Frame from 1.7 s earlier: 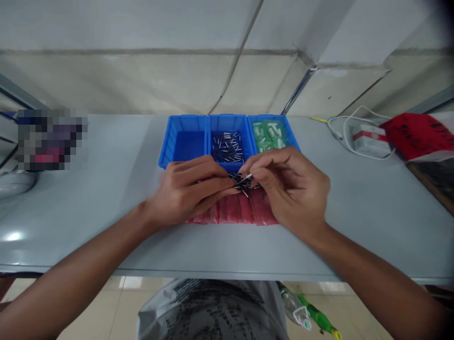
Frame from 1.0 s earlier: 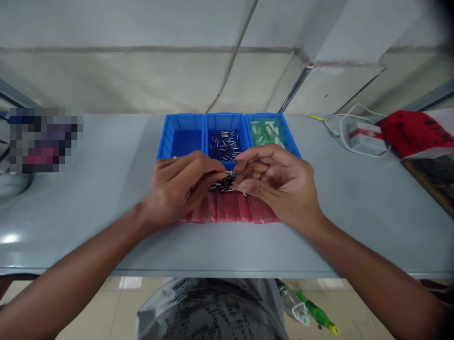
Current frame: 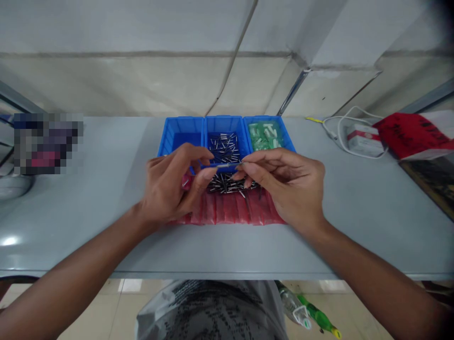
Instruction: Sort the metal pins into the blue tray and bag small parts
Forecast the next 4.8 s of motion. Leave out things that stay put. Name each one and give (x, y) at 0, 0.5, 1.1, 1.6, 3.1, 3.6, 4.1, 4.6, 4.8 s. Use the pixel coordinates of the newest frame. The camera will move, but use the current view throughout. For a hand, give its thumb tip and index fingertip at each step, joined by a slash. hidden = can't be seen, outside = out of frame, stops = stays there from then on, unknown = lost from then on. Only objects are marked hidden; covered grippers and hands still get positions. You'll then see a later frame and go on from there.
black and silver metal pin: hidden hidden (234, 169) (226, 174) hidden hidden hidden hidden hidden
black and silver metal pin: hidden hidden hidden hidden hidden hidden (237, 170) (251, 171) (233, 182)
left hand: (213, 169)/(212, 161) (208, 164)/(210, 164) (225, 181)/(223, 171) (219, 172)/(214, 174) (209, 167)/(211, 166) (210, 167)/(210, 169) (224, 184)/(223, 175) (230, 193)/(230, 179) (227, 194)/(229, 187)
right hand: (247, 166)/(245, 156) (232, 189)/(219, 184) (247, 166)/(240, 163) (236, 179)/(233, 175) (236, 183)/(224, 174) (233, 185)/(219, 185) (243, 169)/(245, 170) (248, 162)/(243, 166) (230, 182)/(236, 176)

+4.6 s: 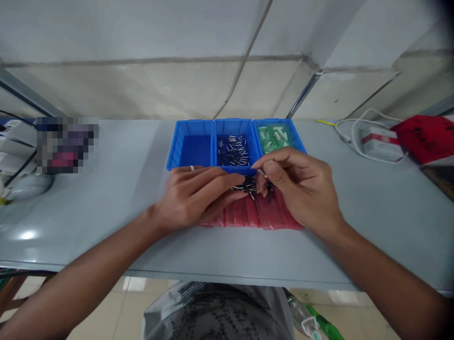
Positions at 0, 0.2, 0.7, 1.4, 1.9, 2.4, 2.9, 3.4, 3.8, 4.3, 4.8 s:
black and silver metal pin: (263, 175) (244, 186) (240, 178) hidden hidden hidden hidden hidden hidden hidden hidden
left hand: (240, 197)/(241, 182) (238, 197)/(240, 191) (234, 185)/(227, 183) (223, 179)/(204, 198) (224, 180)/(206, 199) (228, 181)/(215, 193) (237, 188)/(241, 168) (232, 181)/(229, 179) (229, 178)/(225, 177) (231, 179)/(226, 178) (228, 179)/(230, 175)
right hand: (260, 166)/(255, 170) (242, 186)/(247, 180) (256, 177)/(259, 171) (264, 161)/(262, 144) (243, 192)/(222, 190) (251, 178)/(232, 166) (246, 184)/(246, 161) (253, 181)/(256, 174) (256, 177)/(260, 169) stops

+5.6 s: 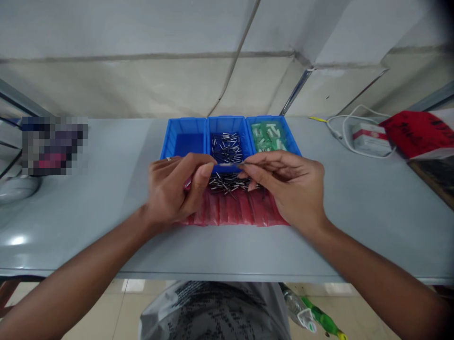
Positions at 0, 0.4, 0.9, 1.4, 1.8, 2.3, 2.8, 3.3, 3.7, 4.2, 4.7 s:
left hand: (211, 168)/(215, 168) (212, 167)/(215, 171) (219, 175)/(218, 176) (228, 185)/(229, 172) (223, 179)/(221, 174) (221, 178)/(217, 175) (223, 179)/(221, 173) (223, 180)/(215, 182) (204, 175)/(209, 179) (205, 170)/(210, 179) (215, 173)/(214, 176)
right hand: (246, 168)/(247, 158) (231, 197)/(219, 186) (237, 181)/(226, 179) (244, 173)/(237, 173) (242, 181)/(241, 170) (247, 176)/(251, 168) (247, 178)/(253, 169) (246, 181)/(250, 171) (251, 170)/(256, 156) (232, 195)/(220, 191) (241, 179)/(225, 172)

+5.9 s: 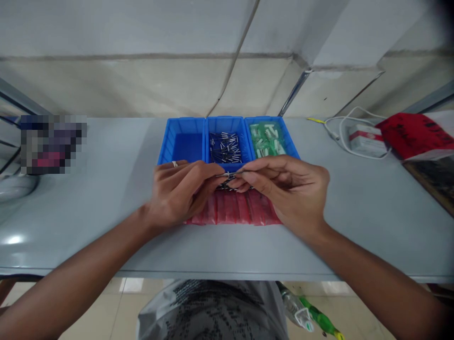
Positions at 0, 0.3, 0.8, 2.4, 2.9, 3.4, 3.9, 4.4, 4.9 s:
black and silver metal pin: (231, 174) (229, 176) (228, 175) (183, 187) (194, 178) (211, 165) (233, 158) (227, 168) (224, 171)
left hand: (222, 178)/(220, 174) (222, 182)/(216, 182) (221, 180)/(215, 180) unknown
right hand: (244, 177)/(247, 168) (243, 179)/(246, 169) (244, 178)/(247, 168) (220, 200)/(202, 196) (175, 198)/(184, 202) (223, 167)/(217, 169) (250, 159)/(254, 151) (242, 174)/(250, 163) (237, 174)/(240, 165)

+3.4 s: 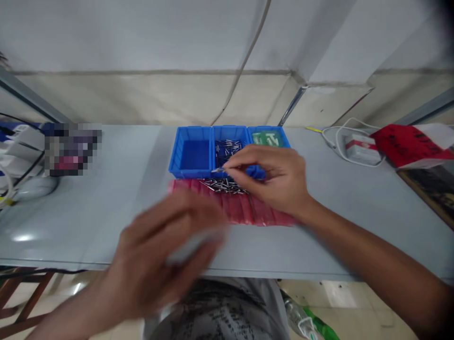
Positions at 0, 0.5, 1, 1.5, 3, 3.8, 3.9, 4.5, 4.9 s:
black and silver metal pin: (219, 170) (239, 165) (233, 173) (231, 175) hidden hidden hidden hidden hidden
right hand: (230, 172)/(225, 174) (253, 165)/(257, 159) (246, 178)/(253, 169) (242, 179)/(245, 171) (237, 189)/(226, 186) (244, 177)/(242, 169) (246, 175)/(245, 167) (245, 177)/(247, 171) (244, 181)/(247, 173)

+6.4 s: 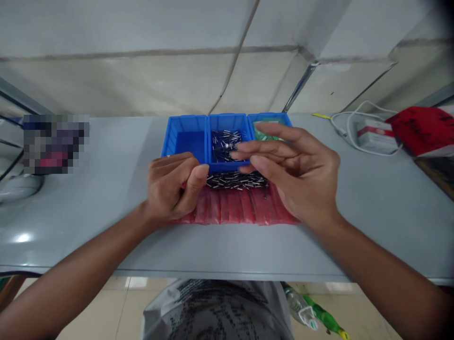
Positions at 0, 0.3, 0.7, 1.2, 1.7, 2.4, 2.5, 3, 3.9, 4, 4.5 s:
black and silver metal pin: hidden hidden hidden (231, 170) (226, 174) (229, 165) (232, 149) hidden hidden hidden hidden
black and silver metal pin: hidden hidden hidden hidden hidden hidden hidden hidden (235, 168) (238, 164) (259, 162)
right hand: (254, 161)/(257, 128) (239, 184)/(224, 181) (236, 179)/(227, 183) (243, 175)/(245, 166) (240, 178)/(243, 167) (246, 166)/(250, 158) (251, 160)/(253, 144) (238, 185)/(222, 188) (244, 172)/(233, 174) (246, 166)/(240, 167) (261, 146)/(256, 148)

